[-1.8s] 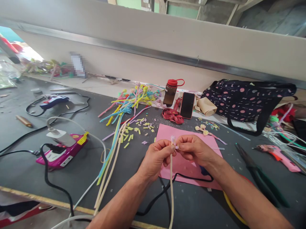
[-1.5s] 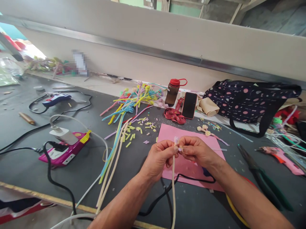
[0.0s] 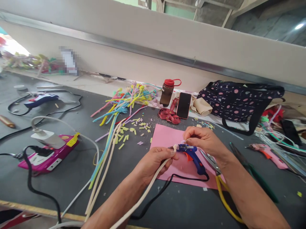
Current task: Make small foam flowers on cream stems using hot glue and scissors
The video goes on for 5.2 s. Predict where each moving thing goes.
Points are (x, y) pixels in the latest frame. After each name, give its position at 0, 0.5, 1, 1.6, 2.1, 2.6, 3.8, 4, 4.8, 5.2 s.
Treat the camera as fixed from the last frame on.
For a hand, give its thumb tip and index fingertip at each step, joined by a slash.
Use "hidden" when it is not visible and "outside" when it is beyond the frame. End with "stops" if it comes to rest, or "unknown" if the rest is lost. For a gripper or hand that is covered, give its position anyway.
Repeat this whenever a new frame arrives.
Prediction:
cream stem with lilac flower: (154, 179) (152, 182) (152, 183) (152, 184) (152, 184) (152, 184) (149, 184) stops
left hand: (175, 153)/(177, 159) (176, 158)/(178, 165) (177, 160)/(179, 167) (178, 163)/(179, 167) (178, 163)/(179, 167) (178, 162)/(180, 167) (179, 163)/(180, 172) stops
right hand: (186, 141)/(188, 143) (182, 148)/(185, 150) (184, 151)/(187, 154) (183, 152)/(185, 155) (184, 152)/(186, 155) (183, 152)/(186, 156) (183, 152)/(181, 155) (183, 153)/(181, 155) (181, 154)/(184, 158) (182, 155)/(183, 159)

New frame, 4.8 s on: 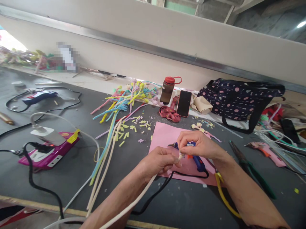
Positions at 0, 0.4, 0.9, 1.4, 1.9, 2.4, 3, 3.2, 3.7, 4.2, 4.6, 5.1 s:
cream stem with lilac flower: (150, 183) (150, 183) (149, 179) (150, 177) (166, 178) (166, 175) (167, 173) (166, 174) (167, 174) (172, 173) (172, 175) (178, 179)
scissors with yellow and red handles: (219, 178) (219, 178) (219, 178) (219, 178) (219, 178) (219, 178) (219, 178) (219, 178) (219, 178) (219, 178) (242, 181) (259, 180)
left hand: (179, 159)/(180, 167) (178, 160)/(180, 167) (178, 159)/(180, 167) (176, 157)/(178, 164) (178, 153)/(174, 156) (176, 149)/(173, 153) (175, 146)/(171, 151) (175, 146)/(171, 151) (175, 146)/(173, 149) (176, 145)/(174, 147) (176, 145)/(175, 148) (178, 149)/(177, 152)
right hand: (181, 151)/(184, 155) (182, 152)/(184, 156) (191, 128)/(181, 131) (186, 132)/(183, 135) (187, 132)/(188, 130) (184, 139)/(183, 139) (180, 140)/(180, 142) (179, 140)/(180, 143) (210, 142)/(213, 149) (238, 184)/(231, 178) (249, 188)/(241, 174) (241, 186)/(230, 157)

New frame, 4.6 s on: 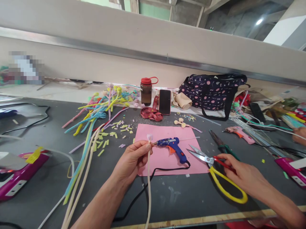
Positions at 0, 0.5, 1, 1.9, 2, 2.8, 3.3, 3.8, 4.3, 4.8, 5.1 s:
cream stem with lilac flower: (149, 175) (155, 176) (158, 164) (162, 169) (162, 169) (156, 176) (157, 183) (157, 183) (157, 183) (161, 175) (164, 175)
scissors with yellow and red handles: (215, 165) hidden (154, 157) (166, 160) (166, 160) (188, 144) (185, 146) (182, 147) (180, 148) (167, 162) (163, 163)
left hand: (152, 145)/(152, 147) (154, 148)/(154, 151) (149, 146)/(151, 149) (157, 150)/(158, 151) (157, 150)/(158, 151) (163, 155)/(159, 160) (168, 163)/(164, 168) (168, 162)/(165, 166) (168, 162)/(165, 166) (155, 151)/(155, 154) (156, 152)/(160, 153)
right hand: (226, 169)/(219, 159) (211, 169)/(203, 145) (166, 167)/(167, 141) (167, 169)/(167, 143) (167, 170)/(166, 144) (179, 154)/(179, 137) (175, 158)/(174, 142) (174, 157)/(173, 142) (173, 157)/(172, 142) (170, 174)/(168, 144) (169, 172)/(167, 145)

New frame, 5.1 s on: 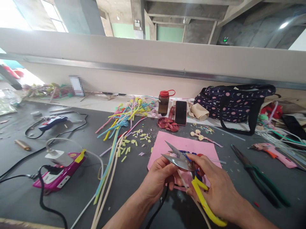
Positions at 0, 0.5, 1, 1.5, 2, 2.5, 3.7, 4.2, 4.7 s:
right hand: (191, 186)/(188, 157) (193, 184)/(190, 158) (192, 184)/(189, 158) (192, 184)/(190, 159) (193, 183)/(189, 159) (195, 183)/(190, 159) (191, 180)/(189, 158) stops

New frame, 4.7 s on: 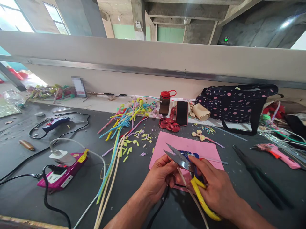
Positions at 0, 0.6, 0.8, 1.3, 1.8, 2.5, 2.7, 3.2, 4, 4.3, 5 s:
cream stem with lilac flower: (186, 186) (186, 186) (186, 186) (180, 186) (174, 186) (173, 192) (177, 193) (169, 195) (170, 190) (171, 191) (170, 195)
scissors with yellow and red handles: (195, 176) (194, 176) (194, 176) (205, 173) (206, 169) (209, 164) (225, 175) (245, 208) (236, 194) stops
left hand: (178, 162)/(179, 164) (178, 161)/(179, 164) (178, 162)/(178, 164) (175, 159)/(177, 162) (176, 161)/(179, 164) (182, 168)/(185, 173) (182, 170)/(185, 178) (179, 167)/(181, 179) (183, 165)/(185, 173) (182, 165)/(182, 176) (184, 167)/(184, 177)
right hand: (193, 180)/(190, 159) (194, 181)/(190, 158) (195, 181)/(190, 158) (197, 178)/(195, 156) (200, 173)/(195, 154) (200, 172)/(196, 153) (227, 181)/(217, 161) (261, 213)/(233, 194) (192, 164)/(194, 165) (190, 167)/(191, 167) (189, 163)/(189, 167)

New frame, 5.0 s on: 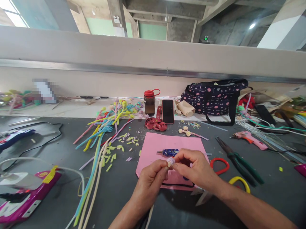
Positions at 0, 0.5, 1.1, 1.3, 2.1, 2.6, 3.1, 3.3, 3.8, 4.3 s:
cream stem with lilac flower: (154, 201) (154, 202) (153, 190) (153, 191) (148, 197) (150, 195) (148, 193) (148, 194) stops
left hand: (168, 168)/(170, 178) (170, 169)/(170, 180) (164, 164)/(168, 171) (164, 165)/(168, 173) (163, 170)/(164, 180) (166, 166)/(165, 172) (161, 163)/(164, 168) (161, 164)/(164, 169) (160, 164)/(164, 172) (163, 166)/(166, 175)
right hand: (172, 164)/(173, 168) (172, 164)/(171, 167) (175, 160)/(172, 162) (175, 165)/(168, 153) (168, 174)/(162, 162) (170, 175)/(163, 154) (172, 158)/(170, 157) (172, 158)/(174, 162) (170, 161)/(171, 161) (172, 159)/(174, 168)

